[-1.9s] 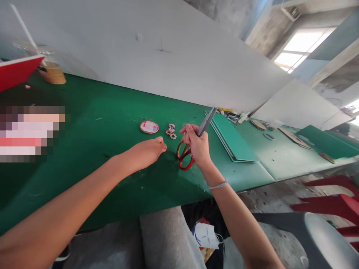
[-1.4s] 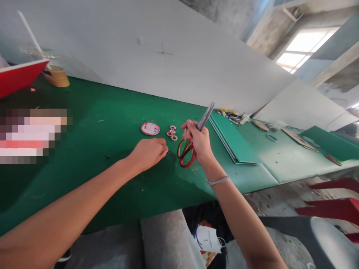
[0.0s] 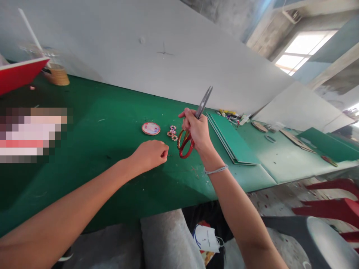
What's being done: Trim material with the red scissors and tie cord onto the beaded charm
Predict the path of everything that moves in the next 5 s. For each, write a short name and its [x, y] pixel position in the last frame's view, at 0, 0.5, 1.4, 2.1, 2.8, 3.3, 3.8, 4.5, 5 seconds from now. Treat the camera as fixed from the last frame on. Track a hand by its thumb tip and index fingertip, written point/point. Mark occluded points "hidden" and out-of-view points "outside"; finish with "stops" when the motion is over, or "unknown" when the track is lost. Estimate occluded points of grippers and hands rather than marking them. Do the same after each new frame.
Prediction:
red-handled scissors: [192, 129] [186, 139] [188, 139] [193, 144] [209, 150] stops
thin cord: hidden hidden hidden hidden [195, 179] [206, 196] [200, 185] [187, 174] [177, 166]
left hand: [162, 155]/[163, 158] [167, 154]/[163, 157] [166, 155]/[166, 158] [165, 153]/[165, 158] [165, 154]/[164, 159] [162, 152]/[162, 156] [224, 229]/[223, 230] [136, 172]/[150, 164] [169, 161]/[169, 165]
right hand: [184, 106]/[180, 119] [176, 118]/[175, 130] [183, 117]/[182, 126] [182, 122]/[182, 135] [201, 131]/[200, 141] [200, 130]/[200, 140] [198, 128]/[197, 139] stops

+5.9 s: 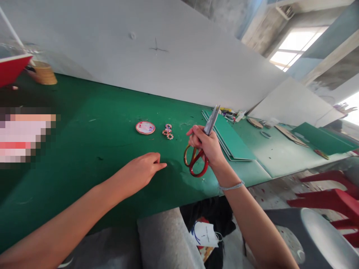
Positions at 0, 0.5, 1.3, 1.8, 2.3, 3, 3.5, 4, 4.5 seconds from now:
red-handled scissors: [202, 146] [183, 148] [211, 152] [210, 152] [187, 146] [188, 149] [201, 137] [194, 147] [196, 149]
right hand: [193, 125]/[190, 137] [168, 126]/[168, 140] [199, 131]/[198, 141] [203, 130]/[199, 141] [177, 122]/[177, 135] [179, 127]/[176, 140] [196, 113]/[191, 125] [185, 125]/[183, 139] [189, 129]/[185, 142]

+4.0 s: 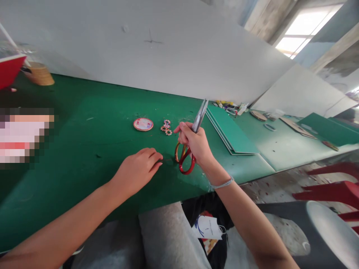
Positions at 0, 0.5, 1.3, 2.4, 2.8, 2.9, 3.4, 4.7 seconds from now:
red-handled scissors: [190, 142] [192, 144] [177, 137] [173, 136] [175, 132] [179, 130] [184, 141] [186, 138]
right hand: [180, 119]/[179, 134] [184, 123]/[181, 137] [162, 115]/[162, 131] [154, 114]/[155, 132] [158, 108]/[159, 127] [163, 106]/[164, 124] [173, 118]/[173, 133] [175, 114]/[174, 130]

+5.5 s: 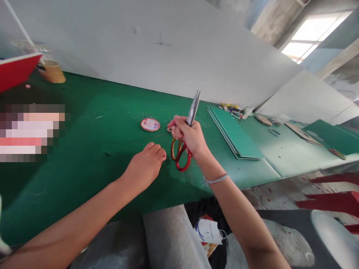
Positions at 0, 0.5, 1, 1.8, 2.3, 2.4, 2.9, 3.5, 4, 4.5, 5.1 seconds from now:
red-handled scissors: [186, 137] [181, 133] [179, 134] [184, 137] [184, 137] [183, 137] [178, 138] [180, 139] [190, 139] [200, 145] [203, 143]
right hand: [173, 111]/[172, 127] [166, 109]/[165, 126] [164, 110]/[165, 125] [174, 110]/[174, 125] [173, 111]/[173, 125] [173, 112]/[172, 127] [168, 109]/[169, 125] [167, 116]/[168, 130] [182, 116]/[180, 129] [197, 123]/[192, 134] [200, 116]/[194, 129]

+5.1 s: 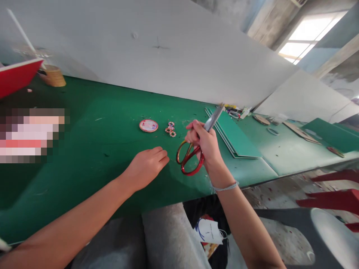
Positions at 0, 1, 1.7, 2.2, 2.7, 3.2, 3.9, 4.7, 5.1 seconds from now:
red-handled scissors: [198, 143] [177, 138] [203, 143] [200, 142] [179, 143] [184, 145] [171, 139] [174, 137] [173, 147]
left hand: [165, 161]/[163, 164] [163, 161]/[163, 165] [161, 161]/[164, 163] [156, 161]/[159, 163] [157, 162]/[159, 165] [152, 165]/[158, 168] [155, 164]/[155, 171] [155, 165]/[159, 168] [155, 164]/[158, 167]
right hand: [194, 118]/[190, 130] [162, 116]/[162, 131] [195, 123]/[193, 133] [191, 121]/[188, 132] [167, 121]/[166, 134] [175, 122]/[174, 134] [155, 116]/[157, 130] [163, 111]/[164, 125] [163, 122]/[162, 136]

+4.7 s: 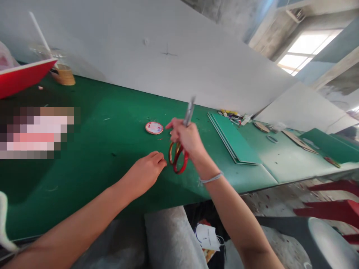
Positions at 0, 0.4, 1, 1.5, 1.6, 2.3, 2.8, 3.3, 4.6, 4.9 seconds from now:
red-handled scissors: [182, 140] [182, 149] [182, 147] [194, 149] [197, 144] [195, 142] [199, 135] [202, 133] [204, 135] [217, 130]
left hand: [161, 166]/[163, 170] [161, 166]/[162, 169] [161, 164]/[161, 167] [160, 164]/[160, 168] [161, 164]/[161, 168] [161, 164]/[161, 169] [160, 163]/[159, 170] [159, 164]/[157, 171] [162, 168]/[159, 173] [155, 143]/[157, 147]
right hand: [173, 114]/[173, 128] [173, 125]/[171, 138] [173, 125]/[170, 137] [189, 125]/[184, 136] [190, 123]/[185, 133] [190, 121]/[189, 130] [191, 117]/[193, 124] [193, 117]/[195, 122] [198, 115]/[197, 124] [210, 112]/[206, 120]

